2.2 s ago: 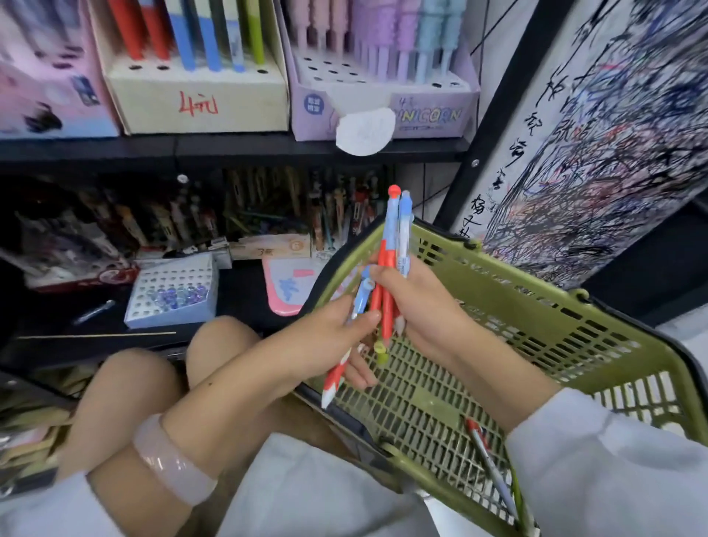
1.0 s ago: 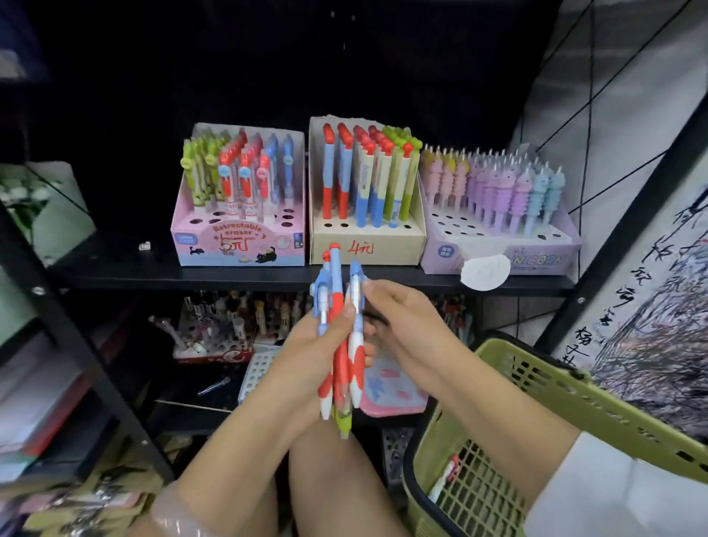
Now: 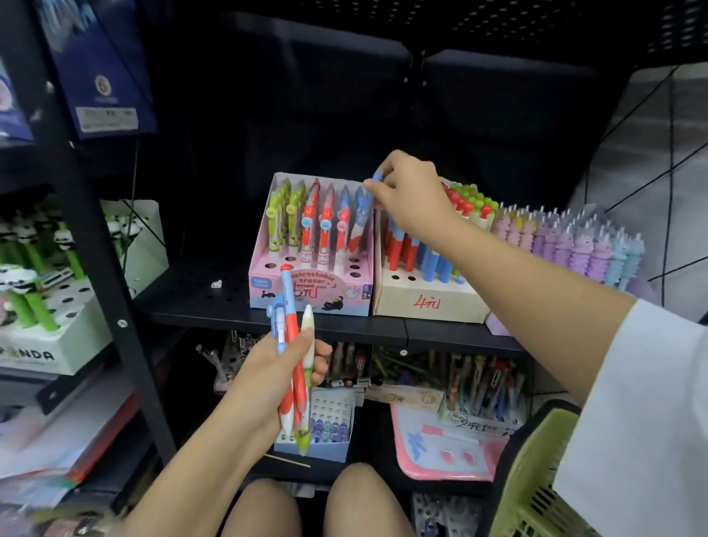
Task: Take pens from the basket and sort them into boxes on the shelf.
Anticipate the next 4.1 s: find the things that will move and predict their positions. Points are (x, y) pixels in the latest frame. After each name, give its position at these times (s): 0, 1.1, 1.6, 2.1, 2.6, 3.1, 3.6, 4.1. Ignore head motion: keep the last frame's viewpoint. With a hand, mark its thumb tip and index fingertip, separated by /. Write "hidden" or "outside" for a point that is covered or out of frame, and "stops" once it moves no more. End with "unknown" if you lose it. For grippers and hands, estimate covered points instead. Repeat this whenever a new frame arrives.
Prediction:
green and white eraser pen: (305, 376) (309, 352) (350, 306) (309, 275) (297, 218) (293, 230) (292, 223) (292, 223)
red and light blue pen: (293, 338) (290, 335) (262, 314) (260, 314) (250, 325) (250, 323) (336, 266) (416, 219)
red and light blue pen: hidden hidden (256, 314) (243, 315) (230, 316) (226, 327) (298, 329) (322, 339)
blue, red and white eraser pen: (282, 363) (282, 350) (253, 341) (252, 345) (227, 346) (219, 352) (284, 342) (311, 353)
left hand: (313, 328)/(324, 345) (296, 303)/(311, 293) (288, 323)/(286, 320) (286, 307)/(292, 318) (240, 306)/(258, 313) (243, 311)/(261, 321) (307, 306)/(322, 305) (325, 319)/(326, 302)
right hand: (366, 174)/(376, 178) (319, 405)/(317, 393) (397, 284)/(416, 317) (320, 226)/(319, 232) (297, 165)/(307, 170) (276, 201)/(303, 189) (341, 226)/(343, 241) (426, 186)/(433, 193)

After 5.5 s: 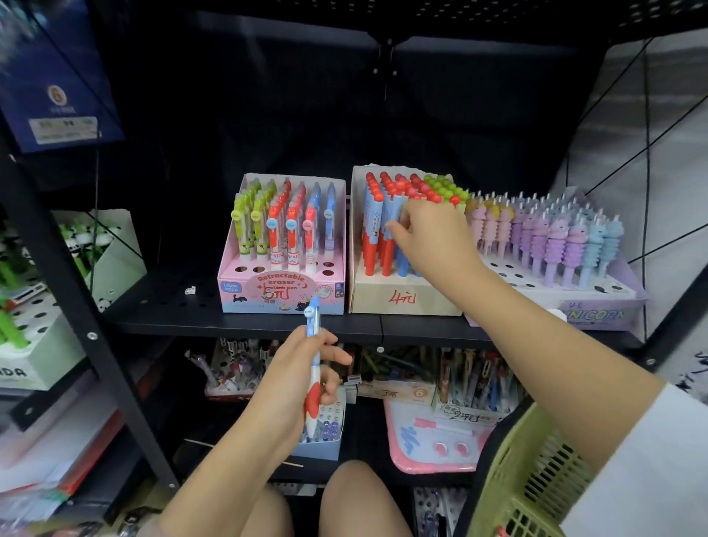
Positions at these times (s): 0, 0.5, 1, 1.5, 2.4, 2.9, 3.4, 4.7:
blue, red and white eraser pen: (313, 365) (313, 340) (329, 211) (329, 215) hidden hidden hidden hidden
pink and white eraser pen: hidden hidden hidden hidden outside outside outside (640, 525)
blue, red and white eraser pen: hidden hidden hidden hidden hidden hidden outside (570, 490)
red and pale blue eraser pen: hidden hidden hidden hidden outside outside outside (616, 523)
lime green and cream pen: hidden hidden hidden hidden outside outside outside (578, 523)
left hand: (323, 332)/(337, 341) (321, 324)/(342, 320) (295, 325)/(301, 297) (289, 332)/(296, 305) (541, 495)/(573, 503) (559, 503)/(597, 520) outside (534, 459)/(543, 456)
right hand: (387, 214)/(402, 229) (300, 297)/(310, 300) (333, 177)/(338, 172) (323, 245)/(321, 247) outside outside outside (553, 462)/(534, 444)

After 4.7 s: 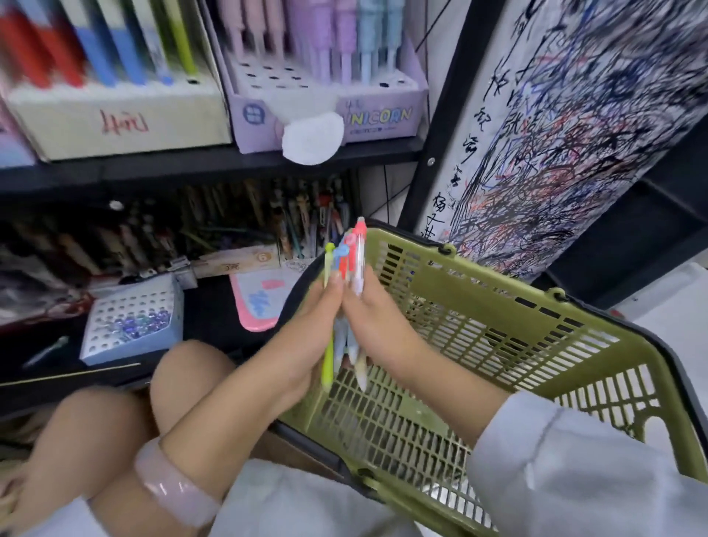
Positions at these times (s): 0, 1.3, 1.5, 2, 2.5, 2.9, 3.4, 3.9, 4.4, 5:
pink and white eraser pen: (358, 299) outside outside outside outside stops
blue, red and white eraser pen: (344, 293) outside outside outside outside outside outside outside outside outside
red and pale blue eraser pen: (342, 304) outside outside outside outside outside outside outside outside outside
lime green and cream pen: (329, 318) outside outside outside outside outside outside outside outside outside
left hand: (322, 277)/(339, 273) outside outside outside outside outside outside outside outside outside
right hand: (332, 273)/(320, 264) outside outside outside outside outside outside outside outside outside

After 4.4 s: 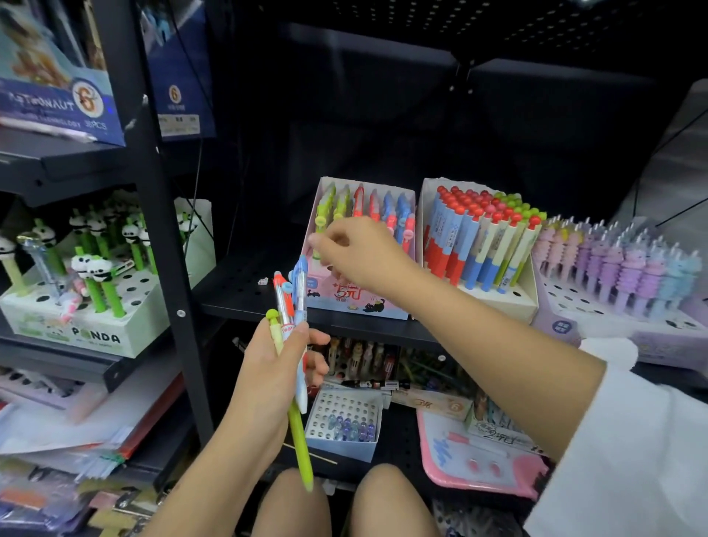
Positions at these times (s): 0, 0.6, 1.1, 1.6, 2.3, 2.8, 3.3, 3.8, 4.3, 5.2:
blue, red and white eraser pen: (301, 332) (432, 173) (415, 212) (415, 207) hidden hidden hidden hidden hidden hidden
red and pale blue eraser pen: (290, 338) (332, 336) (338, 335) (336, 337) (335, 331) (347, 219) (343, 217) (337, 239) stops
lime green and cream pen: (292, 401) (328, 398) (335, 396) (333, 400) (328, 396) (310, 399) (306, 389) (319, 388) (355, 365) (574, 241)
left hand: (304, 318)/(311, 306) (338, 315)/(350, 313) (340, 317)/(354, 303) (338, 321)/(352, 307) (332, 313)/(348, 315) (303, 319)/(318, 332) (304, 318)/(325, 316) (314, 326)/(337, 317) (358, 314)/(371, 306) (517, 334)/(513, 297)
right hand: (310, 235)/(324, 259) (469, 137)/(468, 124) (412, 185)/(417, 180) (417, 184)/(423, 181) (331, 261)/(326, 260) (356, 174)/(356, 165) (343, 176)/(344, 165) (337, 200)/(333, 189) (366, 205)/(347, 168) (592, 206)/(590, 219)

